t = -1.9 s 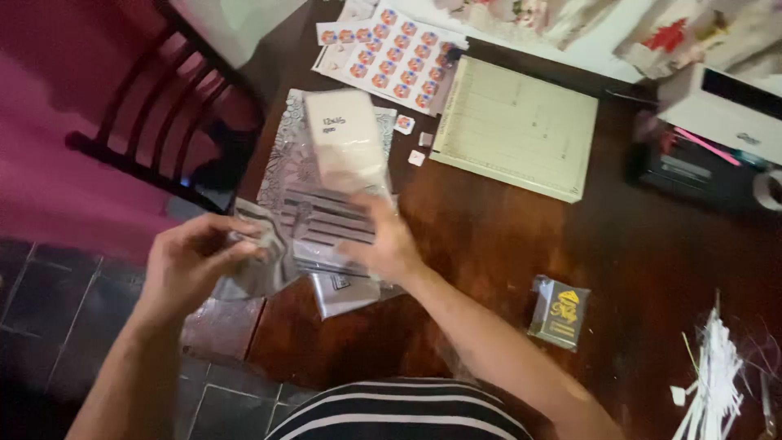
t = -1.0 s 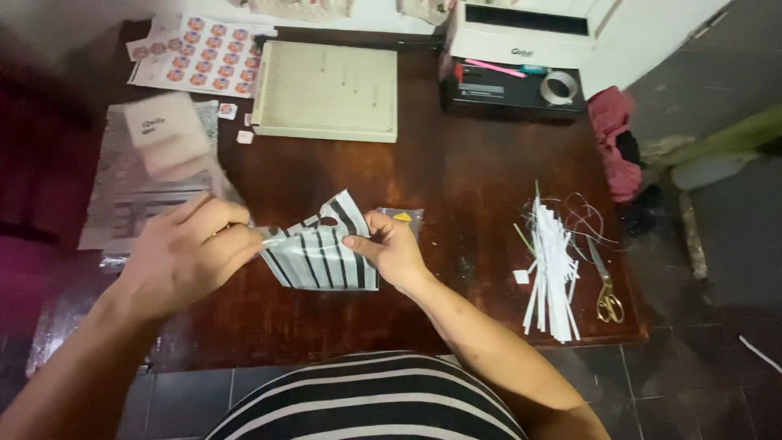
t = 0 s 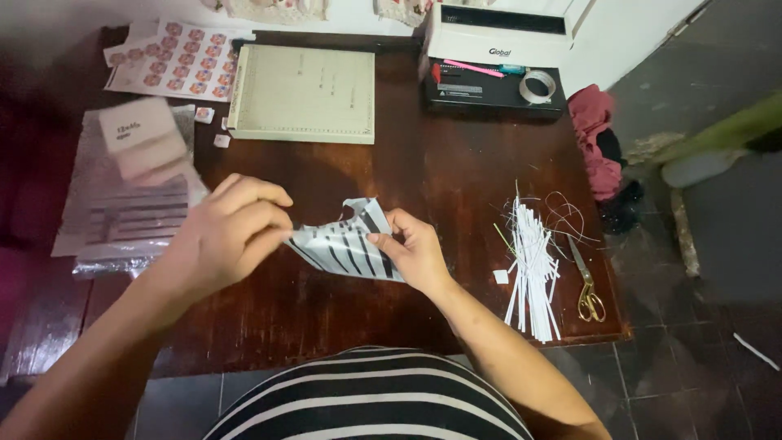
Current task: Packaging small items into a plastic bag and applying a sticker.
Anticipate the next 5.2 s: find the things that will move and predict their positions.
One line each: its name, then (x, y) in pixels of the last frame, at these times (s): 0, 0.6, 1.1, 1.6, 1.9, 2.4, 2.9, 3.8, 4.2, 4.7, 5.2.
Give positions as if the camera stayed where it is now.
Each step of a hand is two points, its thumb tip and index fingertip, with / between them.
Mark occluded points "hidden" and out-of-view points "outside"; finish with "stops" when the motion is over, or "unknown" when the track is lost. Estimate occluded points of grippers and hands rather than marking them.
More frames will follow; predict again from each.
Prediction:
striped plastic gift bag: (347, 248) (324, 254) (305, 235) (304, 243) (311, 240) (324, 234) (318, 222) (333, 226) (328, 240) (326, 227) (344, 229)
wrapped pack of black and yellow cards: (374, 229) (374, 229) (374, 229) (374, 229) (374, 229) (374, 229) (374, 229) (374, 229) (374, 229) (374, 261) (386, 183)
left hand: (287, 234)/(283, 227) (289, 242)/(277, 230) (296, 243)/(275, 223) (289, 259)/(302, 215) (288, 253)/(294, 225) (289, 260)/(295, 249) (277, 233)/(280, 224) (315, 255)/(313, 248) (292, 250)/(298, 246) (289, 246)/(298, 241) (305, 242)/(315, 239)
right hand: (371, 235)/(377, 233) (350, 235)/(365, 188) (323, 247)/(320, 228) (328, 230)/(315, 217) (340, 237)/(332, 234) (358, 247)/(360, 233) (358, 241)/(347, 227) (341, 250)/(337, 249) (364, 205)/(370, 181) (373, 268)/(384, 237) (391, 201)/(409, 159)

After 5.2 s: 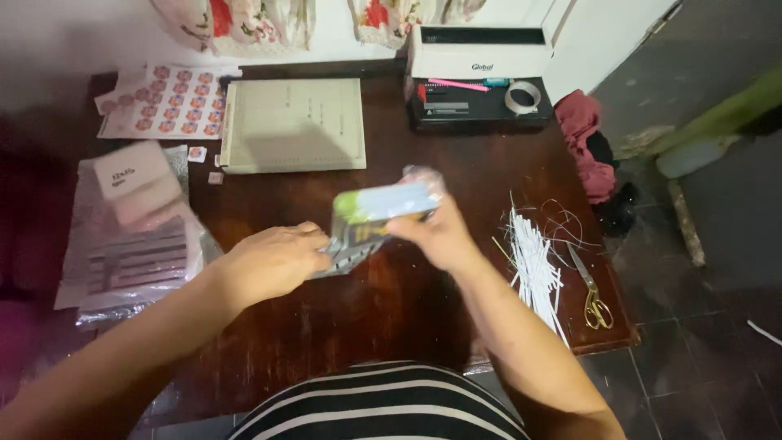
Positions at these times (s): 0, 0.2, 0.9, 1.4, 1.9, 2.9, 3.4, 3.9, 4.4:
striped plastic gift bag: (346, 257) (332, 271) (341, 288) (331, 297) (323, 303) (363, 255) (357, 261) (354, 263) (356, 256)
wrapped pack of black and yellow cards: (384, 210) (367, 235) (370, 270) (365, 282) hidden hidden hidden hidden hidden
left hand: (309, 272)/(318, 268) (310, 280)/(311, 268) (325, 300)/(326, 283) (344, 296)/(342, 275) (342, 307)/(338, 289) (331, 260)/(323, 253) (322, 254)/(320, 252) (319, 233)/(315, 233) (329, 224)/(326, 225)
right hand: (390, 226)/(405, 184) (374, 249)/(381, 216) (382, 262)/(370, 235) (377, 281)/(367, 263) (364, 304)/(352, 279) (412, 253)/(414, 246) (399, 244)/(400, 238) (393, 222)/(399, 222) (386, 214)/(390, 213)

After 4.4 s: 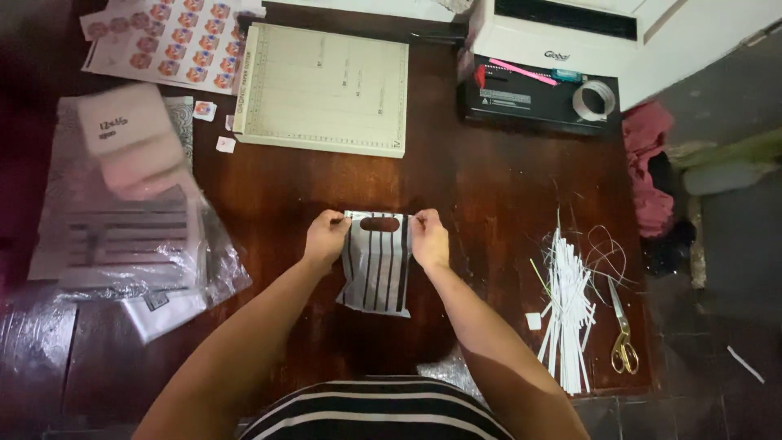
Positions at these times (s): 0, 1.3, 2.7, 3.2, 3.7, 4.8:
striped plastic gift bag: (376, 263) (364, 252) stops
short strip of colorful stickers: (112, 23) (112, 23) (52, 12) hidden hidden (320, 301)
gold-handled scissors: (623, 330) (623, 330) (623, 330) (623, 330) (623, 330) (611, 316)
left hand: (349, 220)/(344, 219) (174, 94)/(173, 87) (24, 9)/outside unknown
right hand: (415, 219)/(419, 216) (436, 258)/(446, 252) (440, 302)/(448, 303) unknown

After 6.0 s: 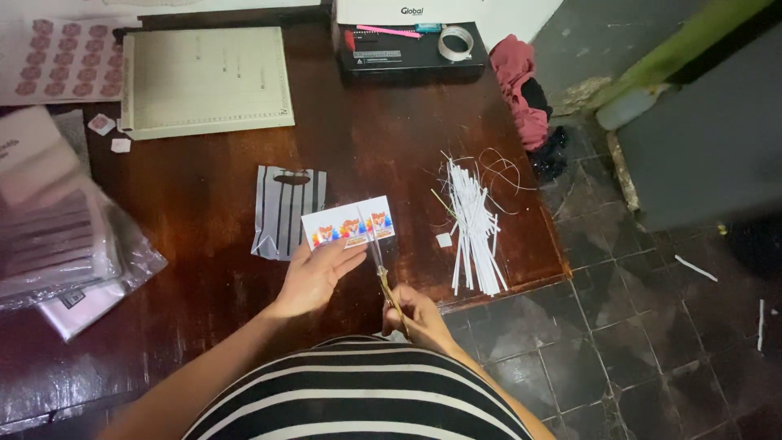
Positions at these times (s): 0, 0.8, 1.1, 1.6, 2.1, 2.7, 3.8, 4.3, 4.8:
short strip of colorful stickers: (348, 225) (352, 231) (352, 232) (354, 234) (358, 237) (306, 215) (153, 195) stops
gold-handled scissors: (382, 274) (380, 274) (380, 275) (381, 277) (382, 276) (386, 271) (426, 234) (434, 286) (434, 293)
single colorful logo sticker: hidden hidden hidden hidden hidden (391, 242) (389, 251) (388, 250) (394, 261)
left hand: (339, 242)/(348, 226) (343, 245)/(353, 234) (343, 247)/(354, 236) (345, 249)/(356, 239) (348, 253)/(362, 245) (317, 235)/(321, 231) (374, 271)/(371, 269) (386, 248)/(382, 252) (394, 259)/(386, 262)
right hand: (387, 313)/(391, 314) (382, 311)/(391, 318) (382, 313)/(390, 318) (384, 319)/(387, 318) (378, 316)/(387, 320) (380, 308)/(390, 312) (396, 261)/(408, 261) (440, 333)/(454, 320) (441, 338)/(453, 331)

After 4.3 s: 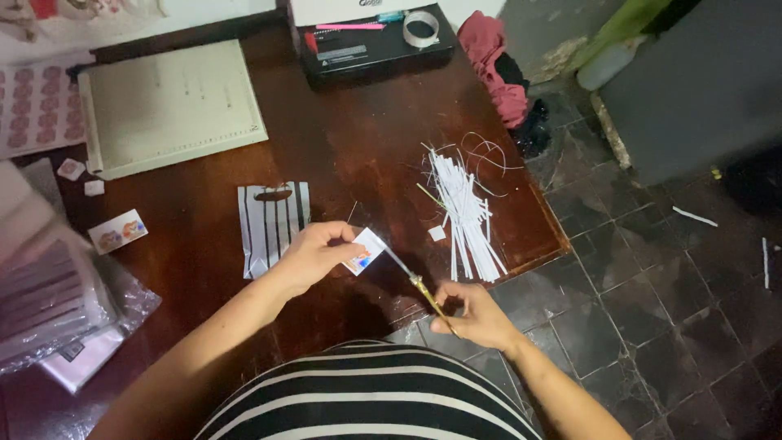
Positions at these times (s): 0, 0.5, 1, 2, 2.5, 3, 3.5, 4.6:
gold-handled scissors: (415, 281) (416, 288) (423, 287) (477, 241) (436, 224) stops
single colorful logo sticker: (363, 251) (372, 261) (381, 261) (430, 229) (366, 241) (358, 241) (365, 260) (358, 267)
left hand: (362, 249)/(358, 253) (372, 259)/(365, 263) (380, 259)/(373, 261) (429, 225)/(428, 232) (360, 241)/(364, 241) (345, 267)/(344, 247) (354, 285)/(359, 253) (344, 288)/(354, 259)
right hand: (428, 328)/(442, 312) (430, 333)/(442, 324) (436, 332)/(450, 325) (473, 261)/(487, 264) (406, 240)/(403, 234) (366, 248)/(371, 254) (365, 267)/(365, 265) (358, 274)/(358, 275)

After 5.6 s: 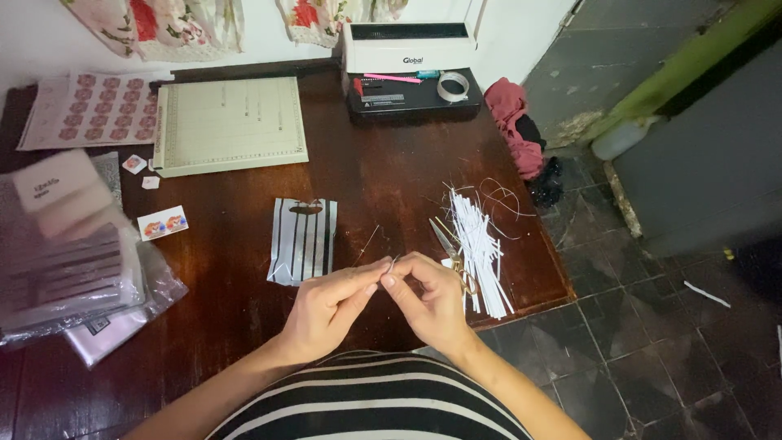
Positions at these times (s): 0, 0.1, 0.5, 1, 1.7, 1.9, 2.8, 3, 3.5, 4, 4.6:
left hand: (373, 289)/(384, 265) (373, 288)/(384, 265) (373, 288)/(387, 265) (364, 272)/(376, 254) (381, 290)/(386, 266) stops

